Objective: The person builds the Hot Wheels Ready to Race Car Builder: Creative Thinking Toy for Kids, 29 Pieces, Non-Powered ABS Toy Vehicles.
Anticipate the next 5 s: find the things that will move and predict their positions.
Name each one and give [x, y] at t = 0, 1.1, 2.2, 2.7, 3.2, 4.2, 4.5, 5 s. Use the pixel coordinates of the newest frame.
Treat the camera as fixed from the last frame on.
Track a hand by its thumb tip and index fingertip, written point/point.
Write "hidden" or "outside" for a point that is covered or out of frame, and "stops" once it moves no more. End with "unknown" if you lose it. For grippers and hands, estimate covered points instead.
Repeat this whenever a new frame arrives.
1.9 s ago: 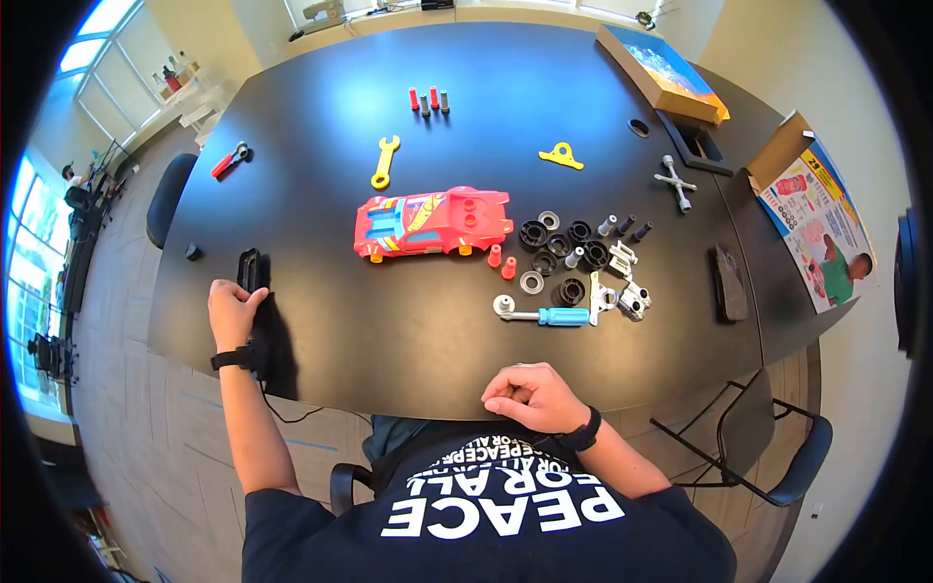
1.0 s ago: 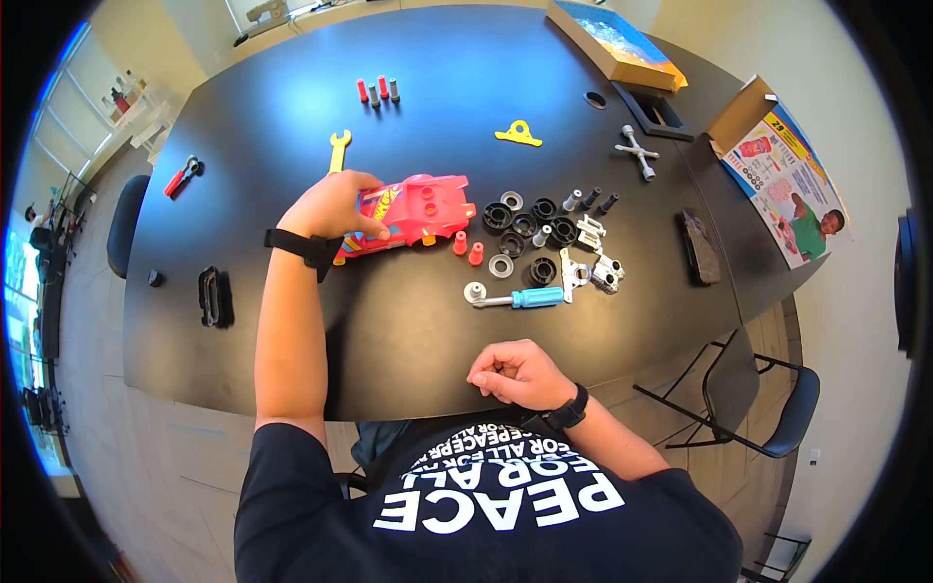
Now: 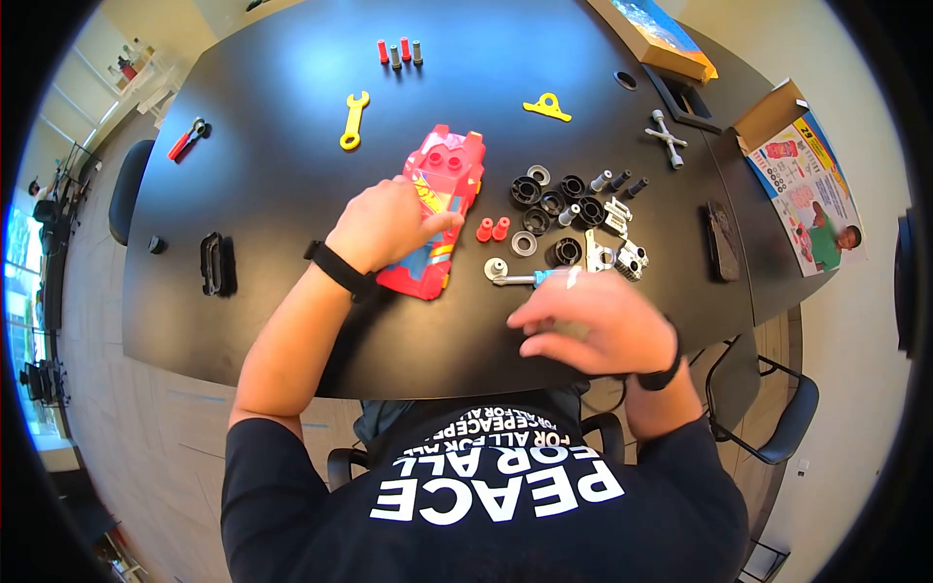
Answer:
red toy car body: [432, 211] [412, 219] [380, 177] [420, 195] [395, 187] [412, 194] [426, 201] [435, 207]
black toy wheel: [566, 252] hidden [554, 222] [453, 273] [437, 260] [450, 272] [457, 283] [463, 288]
silver wheel rim ring: [523, 243] [523, 243] [523, 243] [524, 244] [525, 244] [499, 258] [480, 286] [468, 290]
left hand: [459, 220]/[396, 202] [407, 232]/[393, 165] [361, 168]/[367, 145] [414, 188]/[396, 153] [378, 172]/[380, 154] [407, 185]/[389, 152] [421, 195]/[403, 159] [434, 200]/[410, 162]
right hand: [526, 345]/[524, 320] [539, 214]/[536, 187] [552, 236]/[550, 202] [467, 290]/[462, 252] [531, 253]/[522, 230] [495, 249]/[488, 230] [482, 273]/[476, 251] [473, 282]/[464, 262]

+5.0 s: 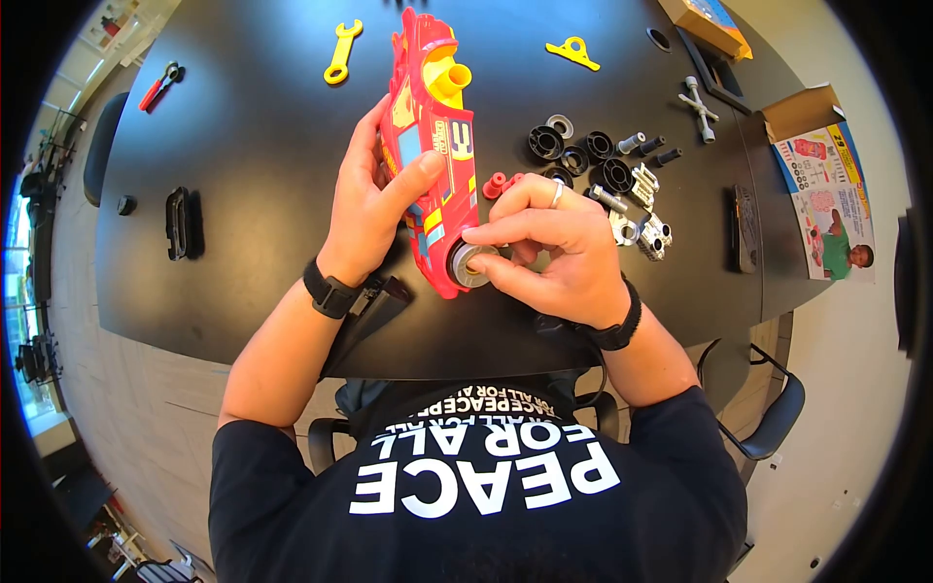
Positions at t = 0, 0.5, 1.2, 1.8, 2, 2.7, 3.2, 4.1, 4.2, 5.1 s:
red toy car body: [436, 156] [433, 155] [430, 154] [430, 155] [432, 157] [417, 149] [399, 138] [398, 135] [403, 136] [407, 138]
black toy wheel: [466, 262] [464, 262] [461, 262] [456, 262] [457, 264] [448, 251] [436, 234] stops
silver wheel rim ring: [472, 264] [469, 262] [467, 265] [464, 265] [463, 265] [450, 253] [438, 234] stops
left hand: [436, 148]/[407, 99] [428, 144]/[404, 97] [420, 139]/[414, 104] [421, 139]/[414, 105] [422, 140]/[412, 101] [400, 128]/[404, 105] [387, 118]/[390, 96] [387, 119]/[388, 96] [393, 120]/[389, 95] [395, 122]/[388, 93]
right hand: [481, 256]/[472, 232] [478, 283]/[460, 236] [473, 302]/[459, 237] [479, 292]/[451, 248] [478, 290]/[448, 250] [510, 241]/[501, 186] [638, 145]/[645, 139] [673, 138]/[680, 117] [662, 139]/[672, 117] [633, 134]/[633, 115]

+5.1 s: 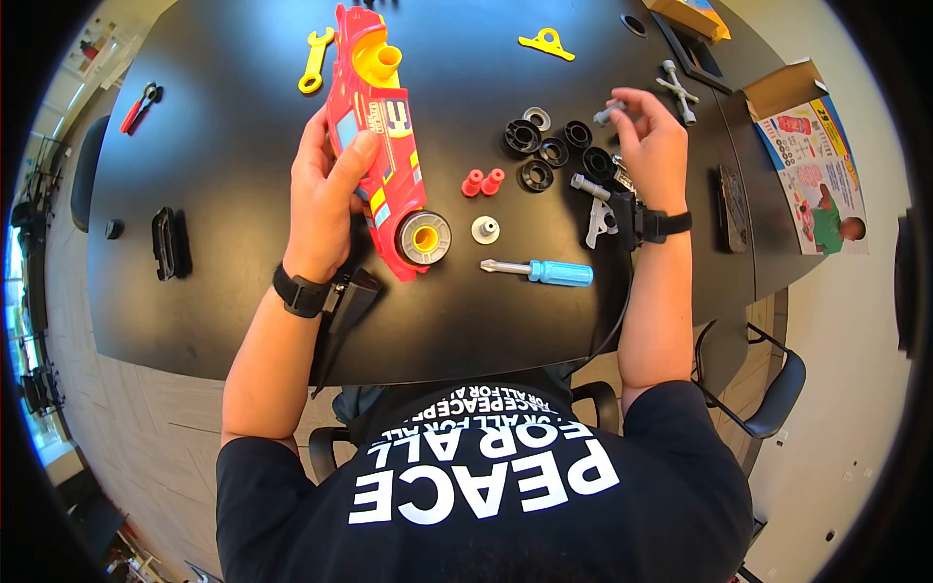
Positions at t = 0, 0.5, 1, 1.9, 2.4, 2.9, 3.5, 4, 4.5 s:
red toy car body: [380, 141] [383, 141] [397, 146] [340, 126] [341, 122] [353, 124] [355, 129] stops
black toy wheel: [423, 238] [425, 235] [441, 245] [391, 193] [401, 196] [412, 208] [420, 210] stops
silver wheel rim ring: [426, 238] [428, 237] [443, 246] [394, 193] [404, 195] [415, 207] [423, 209] stops
gray toy bolt: [608, 112] [472, 216] [474, 252] [379, 192] [371, 197] [373, 223] [372, 236] stops
blue toy screwdriver: [542, 271] [542, 271] [542, 271] [542, 271] [533, 275] [487, 217] [486, 226] [484, 230] [493, 221]
left hand: [366, 127]/[360, 98] [371, 127]/[358, 95] [397, 142]/[363, 96] [306, 102]/[343, 102] [323, 102]/[326, 89] [346, 109]/[328, 83] [357, 112]/[326, 82] [369, 117]/[330, 85] [368, 114]/[331, 84]
right hand: [611, 120]/[610, 101] [485, 220]/[471, 187] [450, 274]/[454, 238] [516, 245]/[528, 206] [563, 287]/[547, 251] [535, 225]/[498, 187] [515, 246]/[515, 216] [509, 251]/[490, 193] [503, 247]/[490, 175]

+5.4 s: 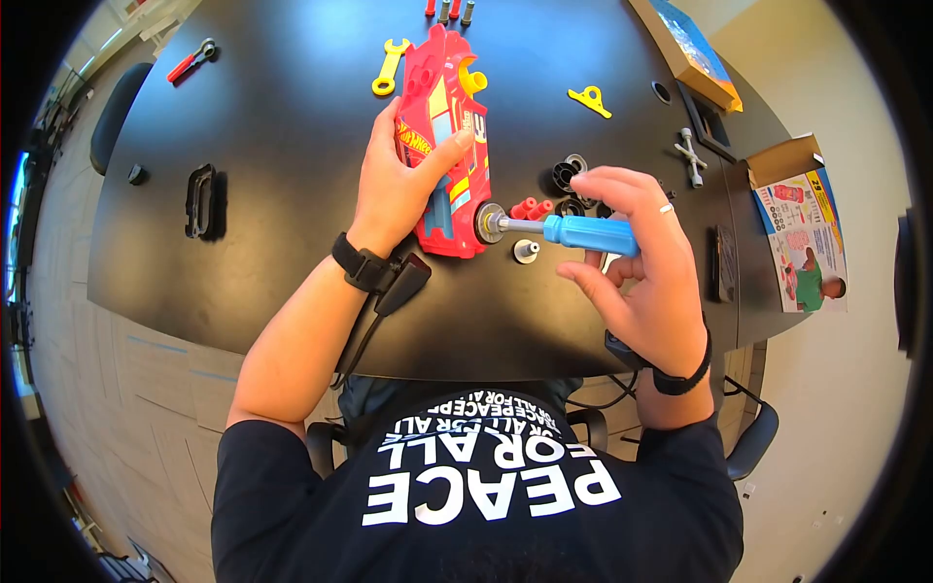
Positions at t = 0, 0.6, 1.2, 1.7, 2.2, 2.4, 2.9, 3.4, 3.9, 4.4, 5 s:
red toy car body: [446, 143] [446, 142] [447, 142] [447, 142] [450, 144] [449, 144] [448, 145] [444, 139] [453, 142] [470, 154] [503, 191]
black toy wheel: [487, 223] [487, 223] [487, 224] [487, 226] [489, 228] [490, 228] [488, 227] [486, 222] [489, 230] [490, 259] [494, 304]
silver wheel rim ring: [490, 223] [490, 223] [490, 224] [490, 226] [492, 228] [493, 228] [491, 227] [489, 222] [492, 230] [494, 260] [495, 306]
gray toy bolt: [497, 223] [497, 223] [497, 224] [496, 226] [498, 228] [498, 228] [495, 227] [493, 222] [497, 231] [497, 261] [497, 309]
blue toy screwdriver: [571, 232] [563, 226] [562, 238] [558, 247] [576, 213] [575, 209] [563, 234] [620, 261] [575, 255] stops
black toy wheel: [564, 175] [564, 175] [564, 175] [564, 175] [564, 175] [564, 175] [564, 175] [564, 175] [564, 175] [567, 166] [576, 147]
right hand: [558, 252]/[581, 191] [567, 247]/[572, 205] [552, 252]/[596, 236] [539, 267]/[565, 225] [553, 217]/[560, 203] [555, 221]/[598, 147] [554, 249]/[578, 210] [613, 267]/[631, 257] [578, 250]/[594, 229] [565, 187]/[562, 147] [558, 182]/[591, 107]

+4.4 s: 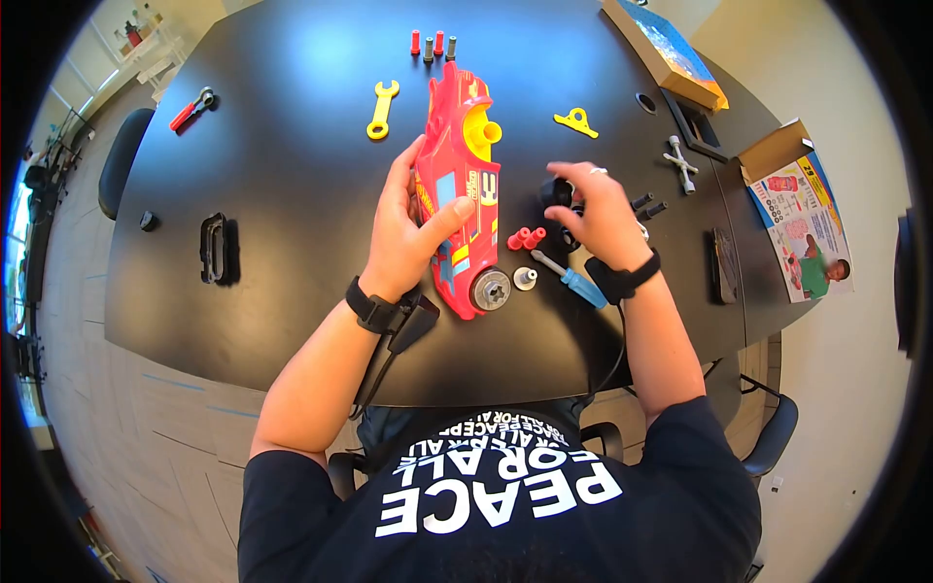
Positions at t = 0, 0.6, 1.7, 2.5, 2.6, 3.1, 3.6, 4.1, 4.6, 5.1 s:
red toy car body: [461, 194] [494, 226] [468, 202] [476, 208] [475, 209] [489, 222] [493, 226] stops
black toy wheel: [488, 290] [494, 332] [477, 307] [483, 311] [482, 311] [487, 323] stops
silver wheel rim ring: [491, 290] [495, 333] [480, 309] [485, 312] [485, 313] [489, 325] [490, 331] stops
gray toy bolt: [494, 291] [497, 336] [481, 311] [487, 314] [488, 314] [491, 326] [492, 334] stops
black toy wheel: [555, 192] [560, 182] [501, 145] [511, 154] [511, 154] [531, 175] [536, 183] [539, 185] stops
black wheel rim ring: [564, 235] [564, 235] [564, 235] [568, 237] [580, 216] [598, 212] [565, 198] [548, 190] stops
left hand: [470, 192]/[430, 136] [504, 239]/[479, 154] [467, 210]/[448, 139] [478, 214]/[454, 138] [477, 214]/[453, 138] [491, 230]/[469, 148] [498, 240]/[479, 153] unknown
right hand: [556, 212]/[550, 174] [542, 214]/[565, 141] [561, 235]/[569, 207] [572, 247]/[561, 216] [579, 229]/[575, 193] [598, 205]/[597, 174] [582, 183]/[580, 162] [554, 179]/[550, 160] [548, 184]/[555, 158] [557, 201]/[566, 170]

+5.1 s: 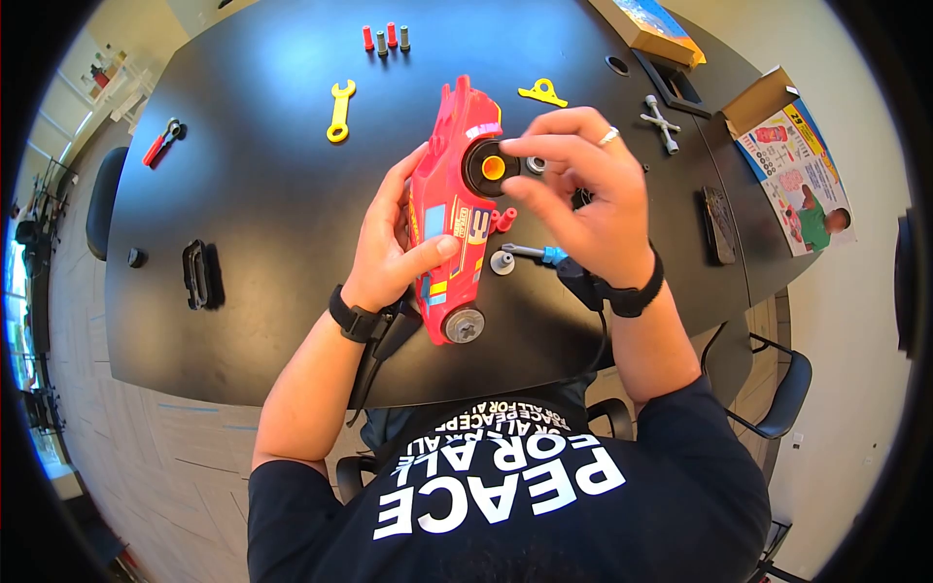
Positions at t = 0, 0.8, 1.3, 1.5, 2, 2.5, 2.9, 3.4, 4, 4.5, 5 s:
red toy car body: [455, 216] [434, 202] [441, 203] [441, 206] [455, 215] [448, 210] stops
black toy wheel: [462, 324] [453, 307] [457, 309] [457, 311] [464, 321] [460, 318] [456, 310] [470, 310] [474, 302] stops
silver wheel rim ring: [465, 325] [456, 309] [460, 311] [459, 312] [466, 322] [463, 320] [459, 312] [472, 311] [476, 304] stops
gray toy bolt: [466, 328] [457, 312] [461, 314] [462, 315] [468, 325] [465, 321] [462, 314] [475, 314] [481, 305] stops
blue toy screwdriver: [553, 255] [553, 255] [553, 255] [553, 255] [553, 255] [553, 255] [555, 256] [610, 190] [581, 179] [576, 175] [571, 193]
black toy wheel: [490, 168] [462, 144] [471, 150] [472, 152] [486, 166] [483, 157] [471, 146] [487, 155] stops
black wheel rim ring: [494, 168] [465, 144] [474, 150] [475, 152] [490, 166] [486, 157] [475, 146] [490, 155] stops
black toy bolt: [616, 168] [616, 168] [616, 173] [616, 162] [524, 180] [493, 160] [480, 149] [499, 158] stops
left hand: [457, 234]/[433, 141] [434, 213]/[409, 134] [443, 217]/[415, 135] [444, 219]/[415, 134] [458, 229]/[429, 140] [452, 226]/[424, 139] [444, 218]/[412, 134] [458, 221]/[422, 141] [469, 224]/[409, 141] [463, 219]/[406, 141] [472, 221]/[405, 144]
right hand: [511, 180]/[514, 145] [657, 181]/[658, 166] [613, 180]/[614, 155] [611, 176]/[615, 146] [522, 184]/[493, 169] [536, 174]/[537, 148] [580, 270]/[583, 248] [647, 213]/[655, 184] [597, 193]/[611, 164] [581, 168]/[602, 135] [566, 192]/[585, 160]

